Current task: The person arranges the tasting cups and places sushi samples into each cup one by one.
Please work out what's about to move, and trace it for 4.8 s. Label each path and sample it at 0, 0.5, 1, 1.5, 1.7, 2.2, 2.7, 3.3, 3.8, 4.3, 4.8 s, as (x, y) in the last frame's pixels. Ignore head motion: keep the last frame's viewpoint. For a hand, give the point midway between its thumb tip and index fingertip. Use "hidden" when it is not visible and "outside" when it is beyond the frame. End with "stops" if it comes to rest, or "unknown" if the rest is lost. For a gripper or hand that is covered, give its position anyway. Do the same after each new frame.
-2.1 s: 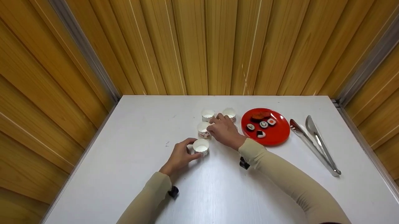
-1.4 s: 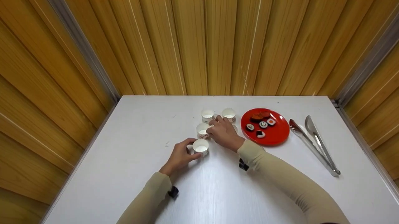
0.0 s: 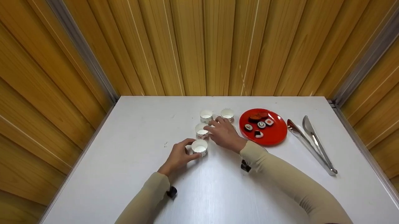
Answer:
right hand: (210, 135) (210, 140) (210, 148) (209, 154) stops

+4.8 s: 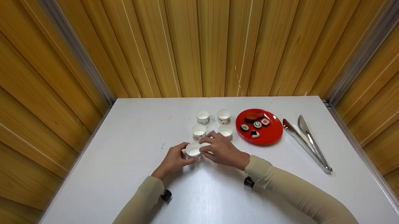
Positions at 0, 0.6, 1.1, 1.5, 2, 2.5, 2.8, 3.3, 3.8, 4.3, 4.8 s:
white floral paper cup: (194, 151) (198, 146) (208, 145) (219, 147) (225, 152) (226, 153) stops
right hand: (205, 155) (209, 150) (218, 149) (228, 151) (234, 156) (236, 158) (237, 158) (237, 158) (239, 154) (250, 148) (266, 145)

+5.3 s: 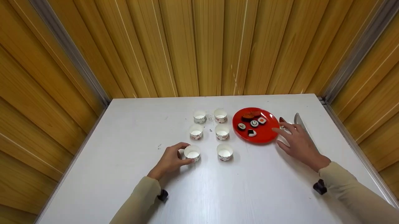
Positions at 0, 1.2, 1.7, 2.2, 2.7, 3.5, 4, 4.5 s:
metal serving tongs: (302, 133) (302, 133) (300, 137) (300, 138) (300, 138) (305, 130) (301, 127) (289, 128)
right hand: (279, 138) (299, 135) (300, 136) (300, 137) (300, 138) (309, 133) (306, 133) (294, 133)

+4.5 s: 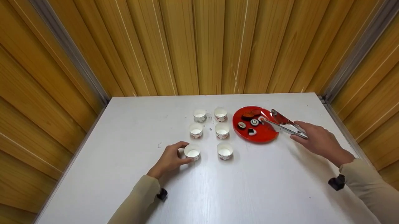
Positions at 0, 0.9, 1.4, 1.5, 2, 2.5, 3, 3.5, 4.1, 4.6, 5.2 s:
metal serving tongs: (290, 128) (276, 131) (272, 132) (272, 132) (273, 133) (273, 133) (273, 133) (273, 130) (266, 127) (254, 128) (233, 133)
right hand: (295, 132) (279, 136) (279, 139) (279, 139) (280, 140) (280, 140) (280, 140) (280, 137) (275, 134) (263, 135) (241, 138)

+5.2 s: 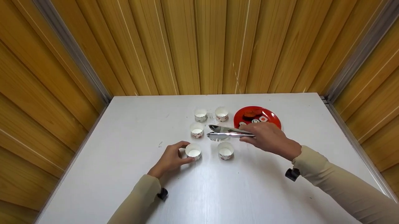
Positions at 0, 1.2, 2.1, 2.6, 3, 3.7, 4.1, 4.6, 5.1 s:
metal serving tongs: (234, 133) (211, 143) (209, 144) (209, 144) (210, 143) (217, 139) (225, 138) (233, 136) (241, 133)
right hand: (242, 138) (222, 150) (220, 151) (220, 151) (220, 149) (227, 145) (233, 144) (241, 141) (249, 140)

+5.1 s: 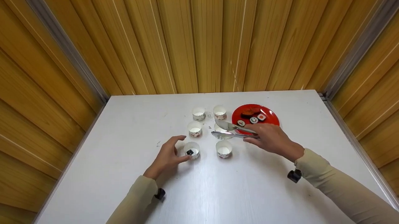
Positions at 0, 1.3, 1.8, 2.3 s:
metal serving tongs: (239, 132) (255, 123) (257, 120) (256, 119)
left hand: (192, 149) (212, 146) (222, 147) (226, 147)
right hand: (247, 138) (263, 129) (265, 125) (265, 124)

